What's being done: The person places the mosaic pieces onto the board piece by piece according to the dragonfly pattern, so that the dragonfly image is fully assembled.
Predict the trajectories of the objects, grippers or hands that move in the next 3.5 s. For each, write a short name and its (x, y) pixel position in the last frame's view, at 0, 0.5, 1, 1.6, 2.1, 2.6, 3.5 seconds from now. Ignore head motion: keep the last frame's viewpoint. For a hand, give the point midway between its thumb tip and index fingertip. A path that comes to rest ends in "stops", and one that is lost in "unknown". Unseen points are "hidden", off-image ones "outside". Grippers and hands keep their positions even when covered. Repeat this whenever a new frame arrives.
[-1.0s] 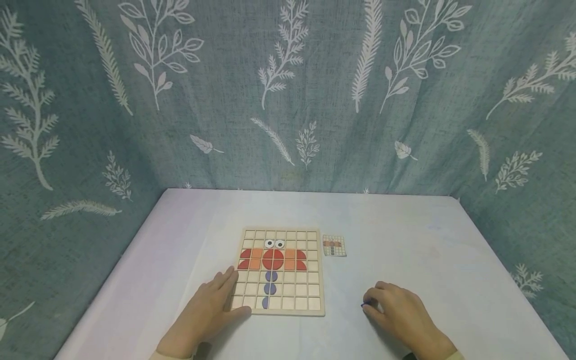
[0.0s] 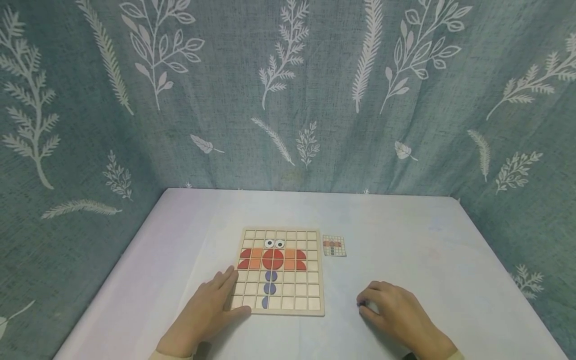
blue semicircle mosaic piece: (362, 303) (344, 291) (321, 281) (286, 290) (275, 299) (274, 303) hidden
right hand: (351, 305) (334, 292) (312, 281) (277, 290) (270, 298) (268, 302) (262, 301)

